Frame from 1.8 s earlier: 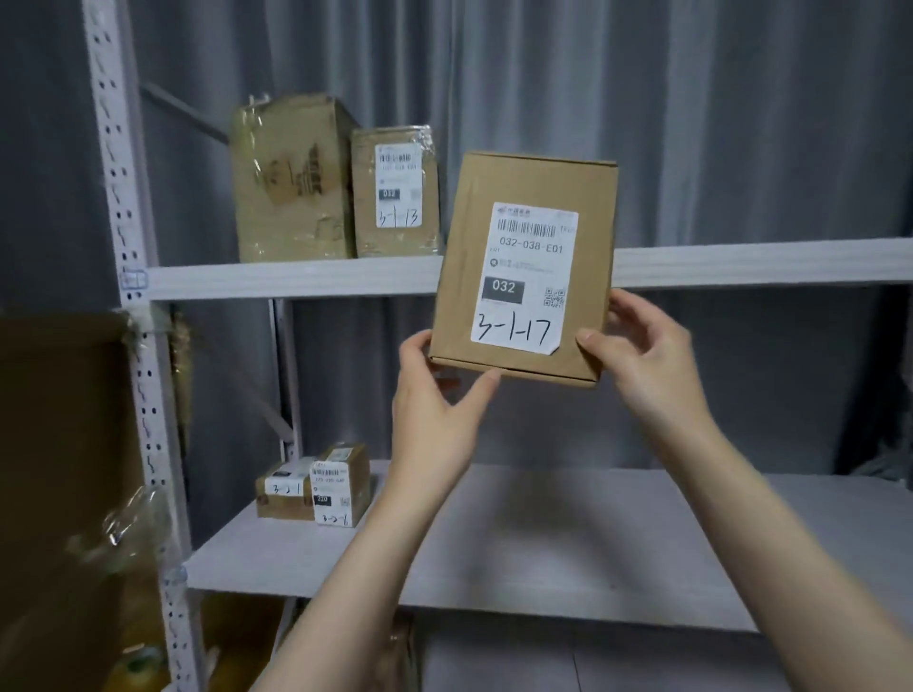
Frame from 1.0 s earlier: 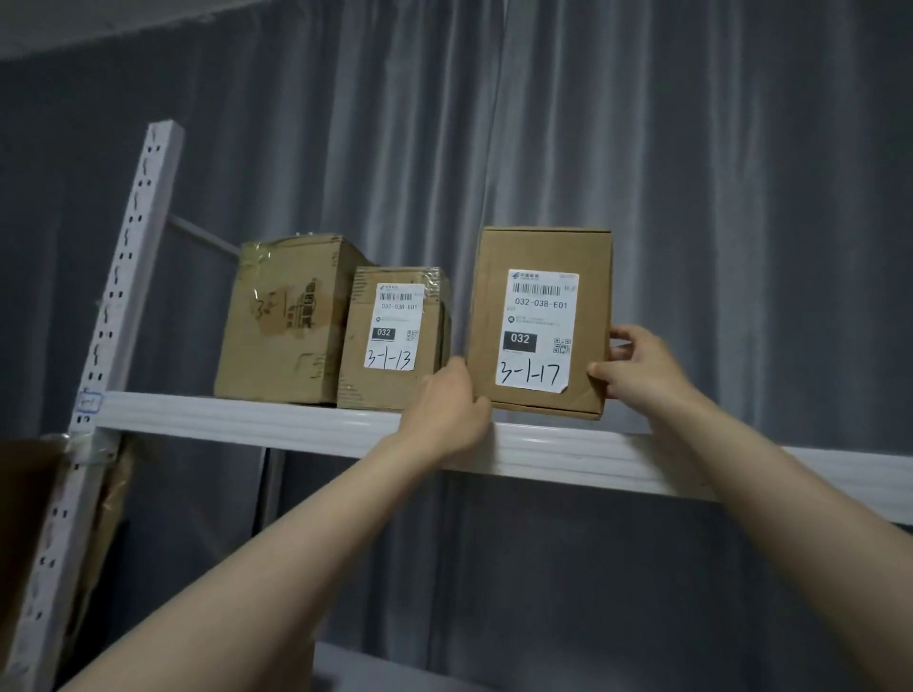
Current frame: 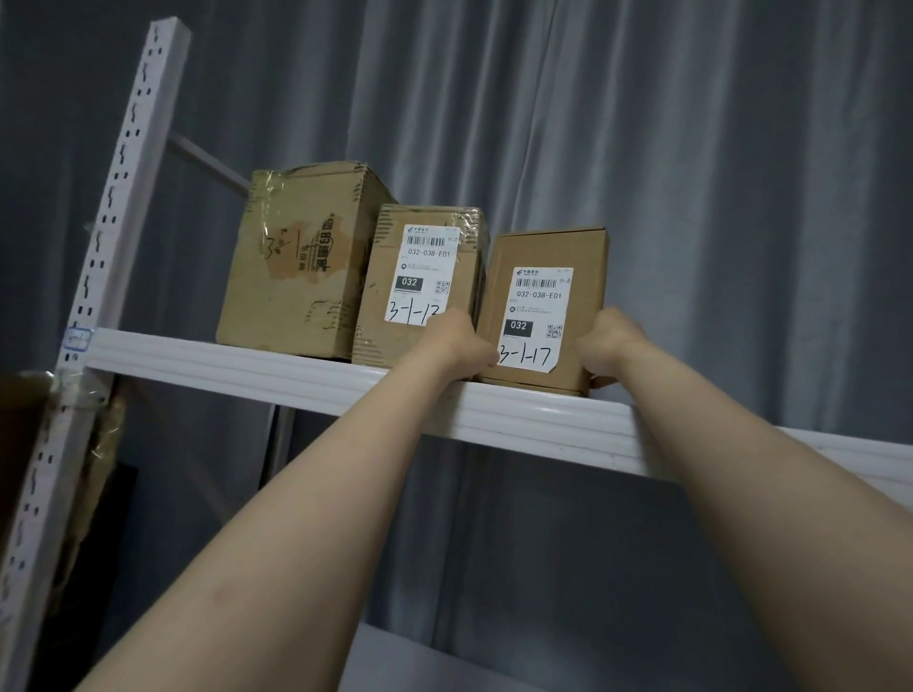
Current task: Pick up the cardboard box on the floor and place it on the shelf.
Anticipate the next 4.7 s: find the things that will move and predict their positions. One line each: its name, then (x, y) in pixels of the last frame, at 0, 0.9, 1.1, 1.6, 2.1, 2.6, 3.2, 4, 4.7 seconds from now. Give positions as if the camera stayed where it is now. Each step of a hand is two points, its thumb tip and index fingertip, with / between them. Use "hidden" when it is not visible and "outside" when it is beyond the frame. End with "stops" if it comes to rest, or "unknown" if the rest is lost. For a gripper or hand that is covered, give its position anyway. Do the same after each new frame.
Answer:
cardboard box labeled 3-1-17: (541, 310) (537, 304) (537, 304) (537, 306) (542, 303) (542, 300) (539, 299) (567, 301) (540, 364)
left hand: (490, 354)/(477, 354) (474, 348)/(470, 351) (472, 349)/(469, 352) (471, 346)/(467, 351) (467, 345)/(468, 349) (474, 342)/(470, 336) (472, 340)/(462, 339) (481, 315)/(475, 327) (109, 660)/(121, 651)
right hand: (572, 344)/(580, 334) (582, 349)/(580, 340) (576, 355)/(584, 347) (581, 353)/(573, 346) (585, 353)/(578, 348) (585, 347)/(586, 340) (572, 364)/(576, 358) (584, 282)/(582, 267) (68, 686)/outside

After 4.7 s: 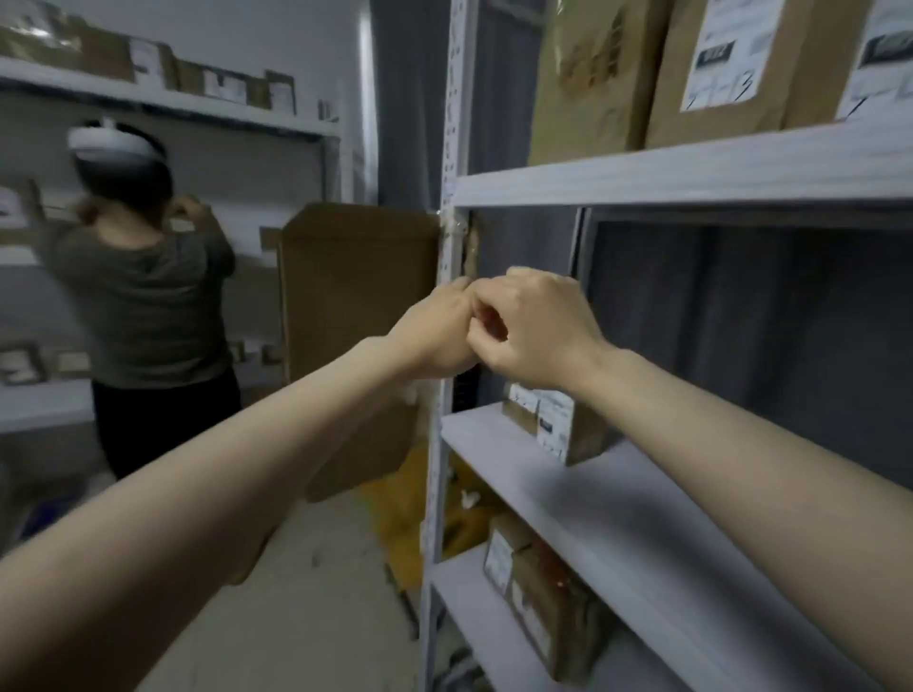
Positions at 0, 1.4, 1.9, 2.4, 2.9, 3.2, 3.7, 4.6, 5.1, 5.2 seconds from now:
flat cardboard box marked 3-2-7: hidden hidden hidden hidden hidden hidden hidden hidden outside (117, 672)
right hand: (475, 320)/(487, 324) outside unknown

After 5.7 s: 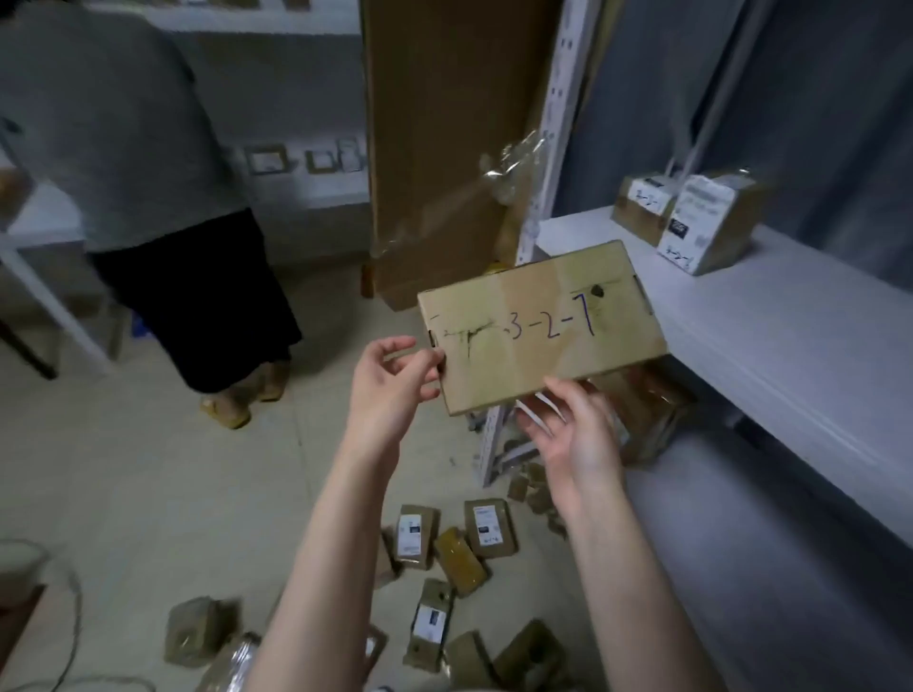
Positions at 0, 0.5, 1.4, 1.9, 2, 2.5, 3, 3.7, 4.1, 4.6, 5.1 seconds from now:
flat cardboard box marked 3-2-7: (542, 327) (629, 385) (808, 344) (850, 298) (844, 303) (831, 302) (825, 289) (812, 277) stops
left hand: (433, 349)/(416, 340) (519, 352)/(505, 336) (707, 352)/(671, 323) (770, 308)/(736, 270) (755, 316)/(729, 276) (713, 283)/(708, 300) (721, 293)/(727, 291) (734, 297)/(724, 299) (742, 295)/(736, 285) (743, 296)/(730, 297) (745, 294)/(739, 289)
right hand: (537, 384)/(553, 376) (710, 433)/(718, 432) (865, 404)/(881, 401) (891, 349)/(910, 359) (880, 354)/outside (866, 367)/outside (869, 369)/(888, 368) (859, 361)/(877, 347) (848, 363)/(876, 343) (854, 358)/(880, 346) (854, 357)/(877, 339)

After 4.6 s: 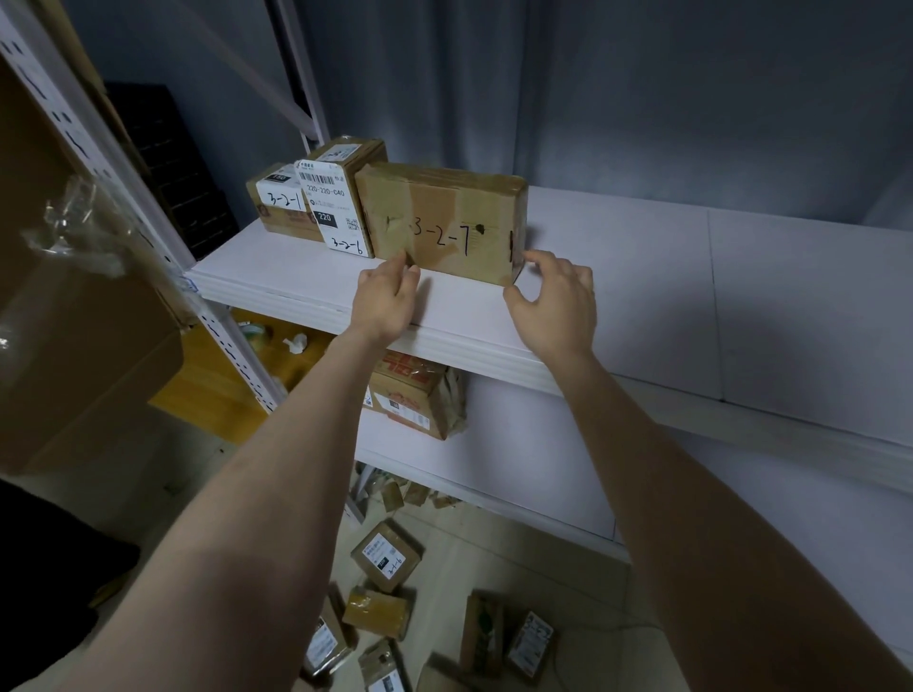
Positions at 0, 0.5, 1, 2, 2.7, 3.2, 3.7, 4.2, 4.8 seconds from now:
small cardboard box labeled 3-3-8: (529, 643) (529, 643) (529, 643) (529, 643) (529, 643) (529, 643) (529, 643) (531, 637) (517, 614)
left hand: (410, 266)/(406, 266) (411, 262)/(408, 254) (399, 313)/(403, 327) (446, 616)/(431, 608) (504, 670)/(491, 678) (492, 654)/(487, 664) (474, 633)/(474, 641) (479, 615)/(480, 623) (479, 604)/(478, 607)
right hand: (512, 279)/(524, 256) (511, 279)/(518, 253) (506, 289)/(504, 278) (531, 649)/(557, 626) outside (508, 685)/(533, 674) (506, 652)/(539, 647) (505, 643)/(539, 630) (498, 616)/(537, 605)

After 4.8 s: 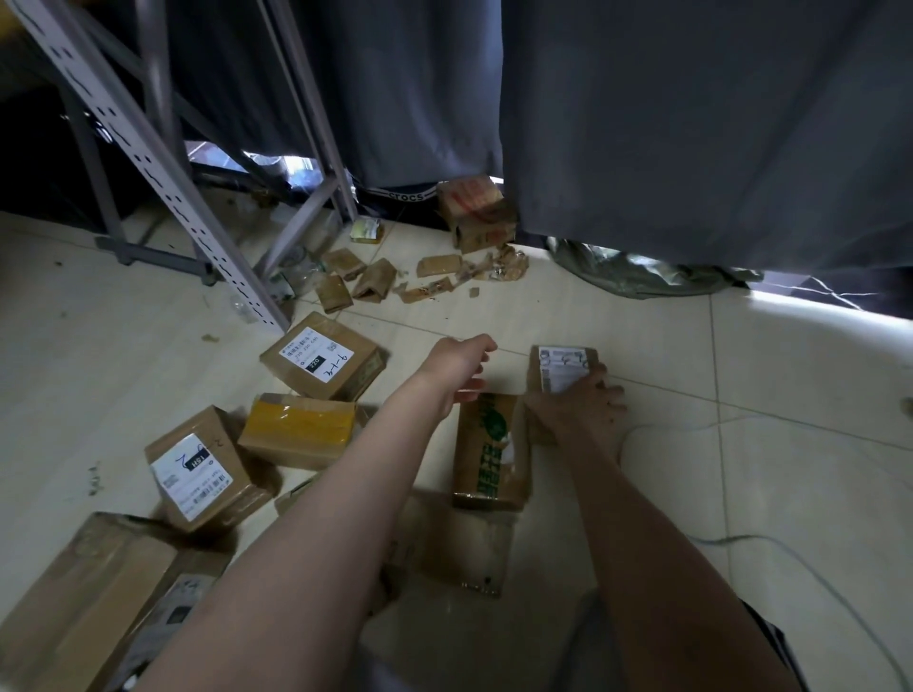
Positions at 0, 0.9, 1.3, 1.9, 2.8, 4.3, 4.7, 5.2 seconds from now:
small cardboard box labeled 3-3-8: (562, 385) (461, 289) (471, 276) (465, 241) hidden outside outside outside
left hand: (492, 342)/(489, 359) (451, 322)/(427, 313) (469, 319)/(475, 314) (480, 312)/(358, 192) unknown
right hand: (528, 389)/(598, 368) (465, 350)/(522, 296) (501, 324)/(505, 310) (486, 281)/(523, 194) unknown

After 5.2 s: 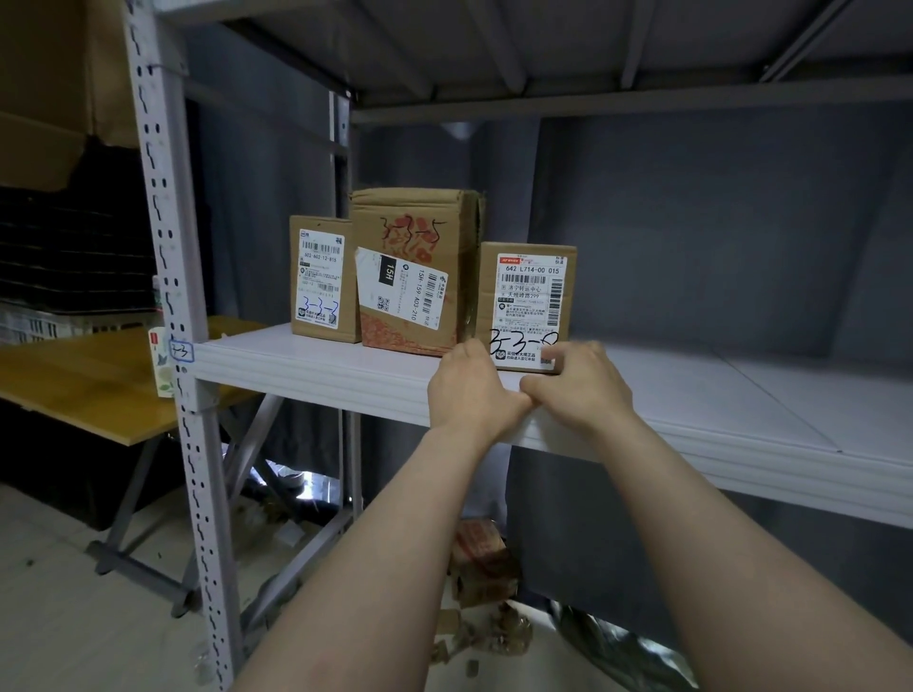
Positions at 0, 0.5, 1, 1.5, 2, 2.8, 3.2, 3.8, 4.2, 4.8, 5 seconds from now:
left hand: (525, 376)/(483, 353) (528, 381)/(483, 360) (523, 380)/(485, 341) (521, 382)/(485, 343) (518, 375)/(479, 345) outside outside outside outside outside outside
right hand: (525, 376)/(540, 344) (527, 374)/(536, 351) (521, 373)/(530, 363) (524, 375)/(535, 365) (527, 363)/(540, 342) outside outside outside outside outside outside

